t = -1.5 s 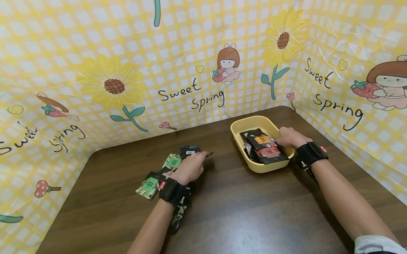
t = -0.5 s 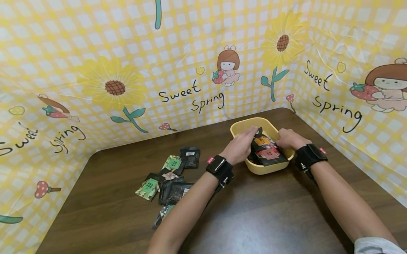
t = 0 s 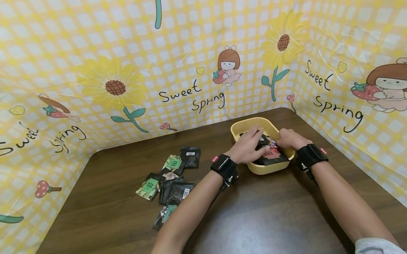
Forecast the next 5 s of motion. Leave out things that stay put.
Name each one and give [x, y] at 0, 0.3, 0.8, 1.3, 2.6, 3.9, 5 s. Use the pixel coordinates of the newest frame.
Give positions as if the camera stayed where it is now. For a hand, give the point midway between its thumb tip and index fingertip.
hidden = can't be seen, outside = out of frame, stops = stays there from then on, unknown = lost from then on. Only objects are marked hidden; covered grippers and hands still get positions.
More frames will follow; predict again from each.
green-label tea packet: [172, 164] [172, 164] [172, 164] [172, 164] hidden hidden [221, 138]
left hand: [259, 138] [264, 146] [261, 144] [234, 140] [179, 158] [176, 157] [214, 142]

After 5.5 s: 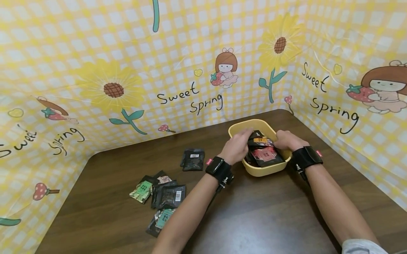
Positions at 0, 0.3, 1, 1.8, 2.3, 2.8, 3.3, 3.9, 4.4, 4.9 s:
black tea packet with barcode: [193, 159] [193, 159] [193, 159] [193, 159] [197, 154] [198, 153] [202, 153] [204, 146] [234, 140] [257, 143]
left hand: [242, 134] [246, 134] [240, 134] [207, 143] [196, 153] [197, 154] [194, 155] [202, 144] [229, 141] [254, 140]

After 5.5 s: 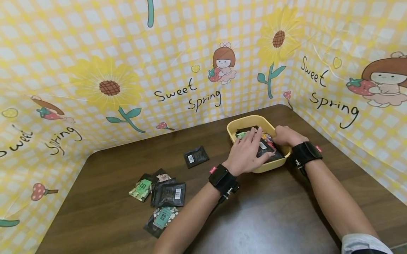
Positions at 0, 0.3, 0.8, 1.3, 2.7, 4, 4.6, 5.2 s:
black tea packet with barcode: [196, 157] [196, 157] [196, 157] [201, 153] [199, 150] [249, 134] [253, 138] [251, 142]
left hand: [259, 140] [245, 140] [217, 139] [200, 152] [196, 151] [246, 137] [254, 139] [244, 155]

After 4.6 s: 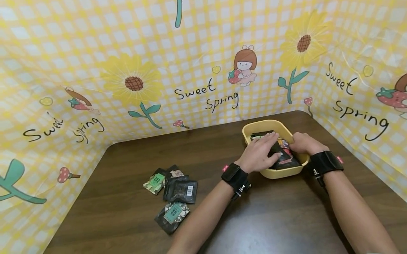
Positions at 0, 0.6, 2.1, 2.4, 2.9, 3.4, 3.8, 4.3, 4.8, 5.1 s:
black tea packet with barcode: [182, 191] [182, 191] [188, 191] [189, 190] [196, 183] [202, 180] [218, 172] [255, 146] [271, 140] [274, 144]
left hand: [272, 143] [261, 158] [182, 194] [183, 190] [188, 184] [195, 179] [212, 171] [243, 148] [260, 136] [269, 137]

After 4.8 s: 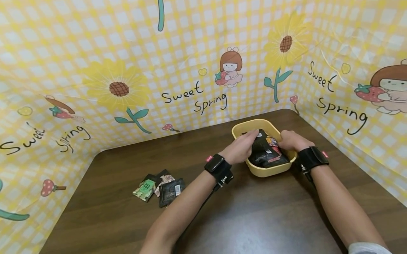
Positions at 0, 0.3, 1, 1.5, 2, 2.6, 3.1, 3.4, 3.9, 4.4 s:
teal-label tea packet: [170, 219] [170, 219] [170, 219] [170, 219] [170, 219] [177, 216] [181, 205] [191, 193] [233, 154] [254, 132]
left hand: [249, 136] [257, 136] [237, 161] [200, 183] [174, 213] [172, 212] [174, 205] [184, 194] [225, 156] [246, 132]

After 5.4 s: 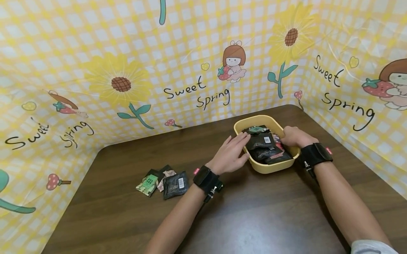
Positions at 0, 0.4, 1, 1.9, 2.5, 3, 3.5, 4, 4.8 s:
black tea packet with barcode: [176, 185] [176, 185] [176, 185] [176, 190] [179, 194] [178, 186] [187, 175] [209, 161] [270, 144]
left hand: [243, 144] [217, 159] [179, 175] [174, 193] [176, 189] [177, 185] [187, 173] [206, 161] [267, 141]

